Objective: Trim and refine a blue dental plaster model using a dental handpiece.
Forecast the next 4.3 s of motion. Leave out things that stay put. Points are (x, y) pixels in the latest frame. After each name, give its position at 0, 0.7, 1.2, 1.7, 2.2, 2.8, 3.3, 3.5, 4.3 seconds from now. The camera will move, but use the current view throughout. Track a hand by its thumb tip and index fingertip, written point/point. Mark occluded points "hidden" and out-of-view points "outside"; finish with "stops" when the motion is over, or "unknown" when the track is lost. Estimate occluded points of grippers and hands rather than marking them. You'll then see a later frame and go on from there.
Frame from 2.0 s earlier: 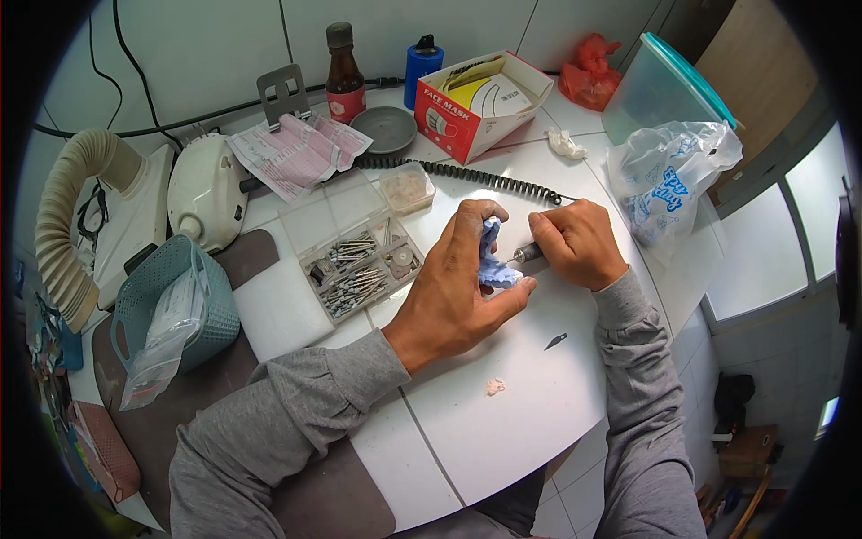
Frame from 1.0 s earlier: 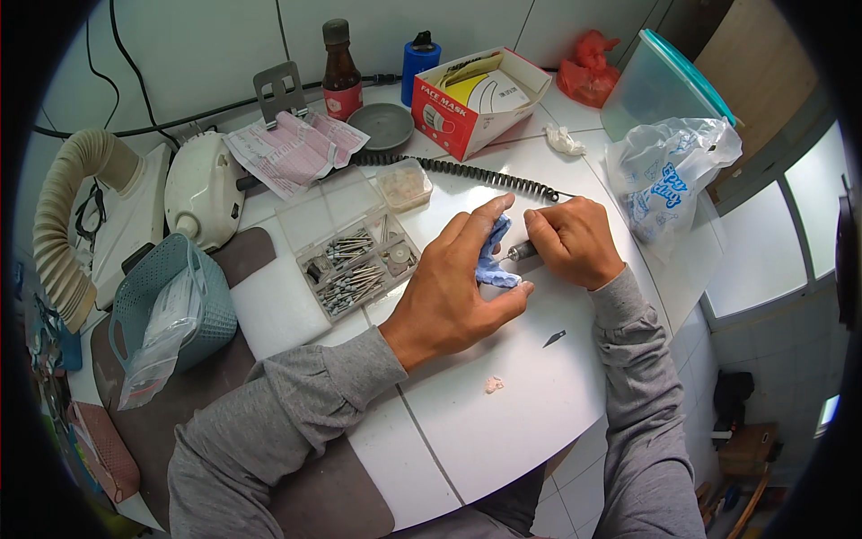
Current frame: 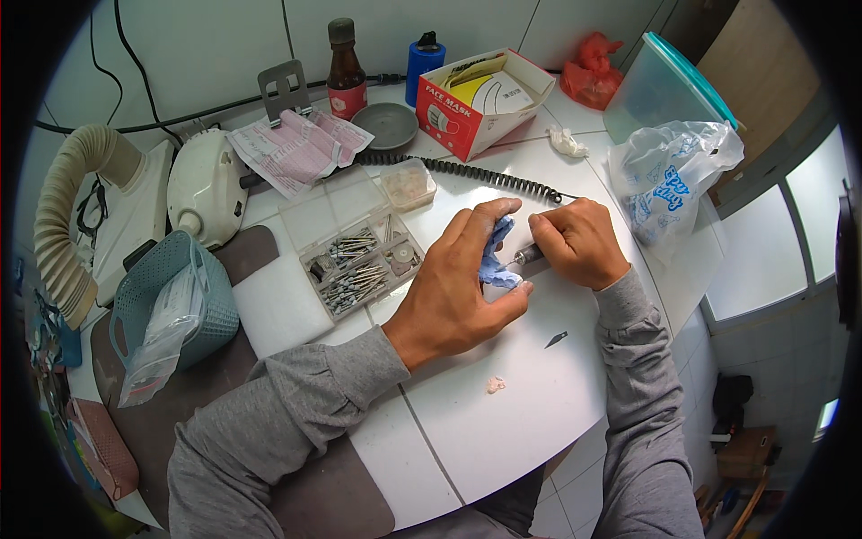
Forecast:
left hand: (521, 289)/(513, 205) (518, 286)/(511, 207) (521, 285)/(502, 214) (521, 284)/(499, 216) (522, 283)/(498, 215) (522, 282)/(496, 214) (523, 282)/(496, 214) (523, 282)/(497, 214) (522, 286)/(512, 183)

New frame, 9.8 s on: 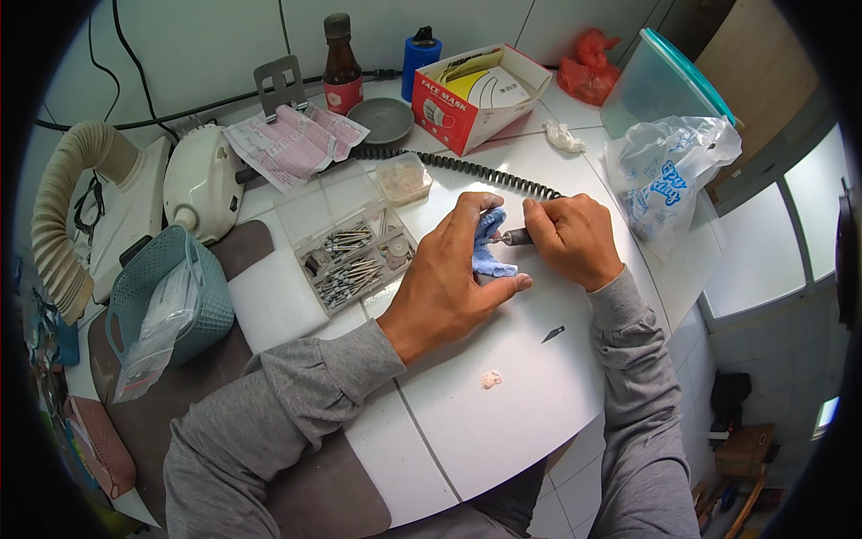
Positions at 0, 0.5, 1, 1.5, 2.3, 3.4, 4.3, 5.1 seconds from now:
dental handpiece with coiled cord: (525, 236) (525, 237) (524, 236) (541, 223) (541, 231) (536, 241) (545, 218) (543, 219)
left hand: (527, 283)/(493, 205) (528, 283)/(494, 204) (528, 284)/(494, 205) (529, 280)/(491, 194) (509, 269)/(483, 187) (504, 267)/(473, 197) (531, 280)/(493, 201) (537, 283)/(497, 209)
right hand: (527, 204)/(533, 229) (526, 205)/(533, 229) (527, 206)/(531, 228) (545, 186)/(542, 216) (542, 201)/(544, 219) (535, 213)/(542, 236) (547, 183)/(546, 214) (545, 185)/(546, 216)

